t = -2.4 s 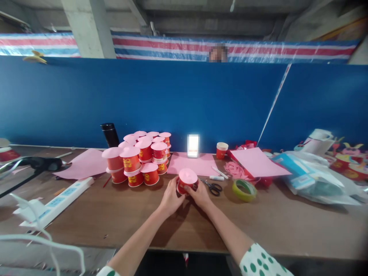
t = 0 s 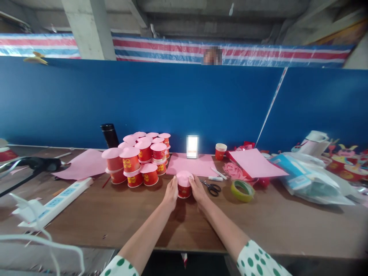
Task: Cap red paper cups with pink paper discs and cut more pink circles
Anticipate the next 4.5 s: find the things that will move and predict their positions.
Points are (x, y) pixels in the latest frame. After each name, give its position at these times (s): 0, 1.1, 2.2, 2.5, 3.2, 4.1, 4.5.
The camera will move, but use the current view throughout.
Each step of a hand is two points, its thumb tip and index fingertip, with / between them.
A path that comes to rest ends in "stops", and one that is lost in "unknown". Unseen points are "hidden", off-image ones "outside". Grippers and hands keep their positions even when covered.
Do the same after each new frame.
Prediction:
right hand: (190, 177)/(188, 174) (187, 178)/(187, 175) (188, 178)/(186, 174) (187, 179)/(186, 175) (190, 177)/(192, 173) (190, 176)/(191, 173) (191, 185)/(187, 177)

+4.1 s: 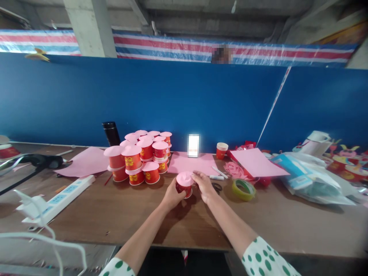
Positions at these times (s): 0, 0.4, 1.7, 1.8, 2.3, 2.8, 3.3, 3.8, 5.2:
red paper cup with pink cap: (185, 185) (184, 185) (181, 183) (177, 181) (171, 179) (177, 179) (175, 182) (174, 183) (151, 158)
left hand: (185, 192)/(184, 177) (187, 190)/(184, 177) (184, 189)/(179, 176) (181, 187)/(175, 175) (175, 185)/(168, 174) (150, 182)/(145, 176) (152, 181)/(147, 181) (154, 181)/(148, 180) (154, 182)/(150, 183)
right hand: (191, 175)/(192, 172) (192, 183)/(188, 175) (190, 186)/(185, 177) (190, 186)/(189, 176) (175, 189)/(175, 176) (175, 187)/(182, 177) (175, 191)/(180, 180) (174, 192)/(179, 181) (151, 166)/(157, 157)

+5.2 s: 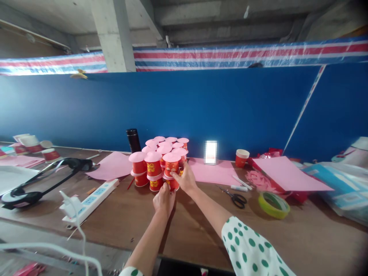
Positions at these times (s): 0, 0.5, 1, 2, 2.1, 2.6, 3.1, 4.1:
left hand: (174, 189)/(169, 189) (174, 189)/(170, 189) (174, 189)/(170, 189) (174, 189)/(169, 191) (174, 189)/(168, 192) (206, 193)/(206, 193) (213, 188)/(216, 189) (213, 184)/(215, 187)
right hand: (172, 172)/(178, 164) (172, 173)/(176, 165) (173, 172)/(180, 161) (181, 179)/(185, 167) (188, 180)/(191, 168) (211, 190)/(209, 182) (222, 197)/(219, 185) (220, 197)/(217, 190)

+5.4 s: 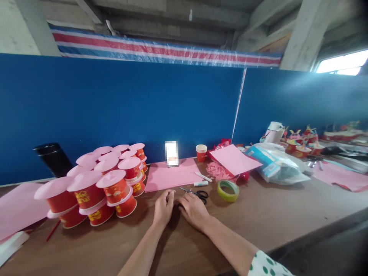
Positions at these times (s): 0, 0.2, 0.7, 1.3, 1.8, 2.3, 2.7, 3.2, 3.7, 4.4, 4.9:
pink paper piece with traced circle: hidden hidden hidden (172, 176) (170, 176) (165, 187) (165, 188) (165, 189) (165, 188) (166, 192) (167, 194)
left hand: (173, 192)/(176, 193) (173, 192)/(176, 193) (173, 192)/(176, 194) (173, 191)/(176, 194) (171, 189)/(174, 190) (164, 190)/(163, 186) (165, 190)/(165, 185) (165, 190)/(165, 186) (165, 191)/(166, 187) (162, 191)/(158, 186) (166, 196)/(160, 185)
right hand: (180, 207)/(176, 203) (181, 207)/(177, 204) (185, 183)/(183, 184) (188, 175)/(184, 170) (184, 166)/(182, 167) (187, 193)/(183, 192) (208, 174)/(208, 176) (208, 176)/(208, 177) (207, 176)/(208, 171) (210, 171)/(210, 172) (218, 178)/(219, 179)

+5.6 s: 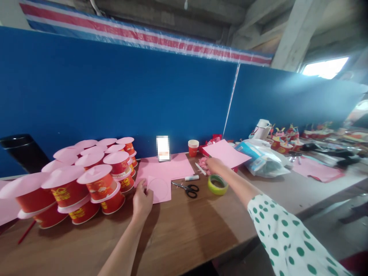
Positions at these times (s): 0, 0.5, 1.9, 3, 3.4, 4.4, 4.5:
slim white pen: (201, 169) (201, 169) (187, 162) (169, 187) stops
left hand: (151, 190)/(146, 178) (152, 188)/(149, 182) (165, 188)/(165, 184) (167, 191)/(170, 185) (167, 191)/(170, 185) (167, 189)/(170, 195) (167, 188)/(170, 194)
right hand: (205, 169)/(205, 165) (200, 167)/(201, 164) (190, 167)/(191, 166) (180, 175)/(180, 171) (179, 176)/(178, 171) (172, 181)/(173, 181) (171, 181)/(172, 181)

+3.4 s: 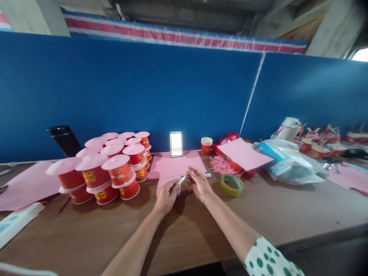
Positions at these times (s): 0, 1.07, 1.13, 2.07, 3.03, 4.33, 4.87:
slim white pen: (180, 182) (180, 182) (180, 182) (207, 168) stops
small bunch of pink paper strips: hidden hidden hidden hidden (214, 163) (198, 165) (198, 165)
left hand: (178, 185)/(182, 180) (179, 183)/(181, 190) (179, 182)/(181, 189) (180, 184)/(180, 178) (183, 187)/(184, 180) stops
right hand: (190, 172)/(190, 167) (184, 176)/(184, 176) (183, 176)/(183, 176) (210, 157)/(210, 155) (211, 156)/(212, 155) (215, 143)/(214, 144) (193, 152)/(195, 155)

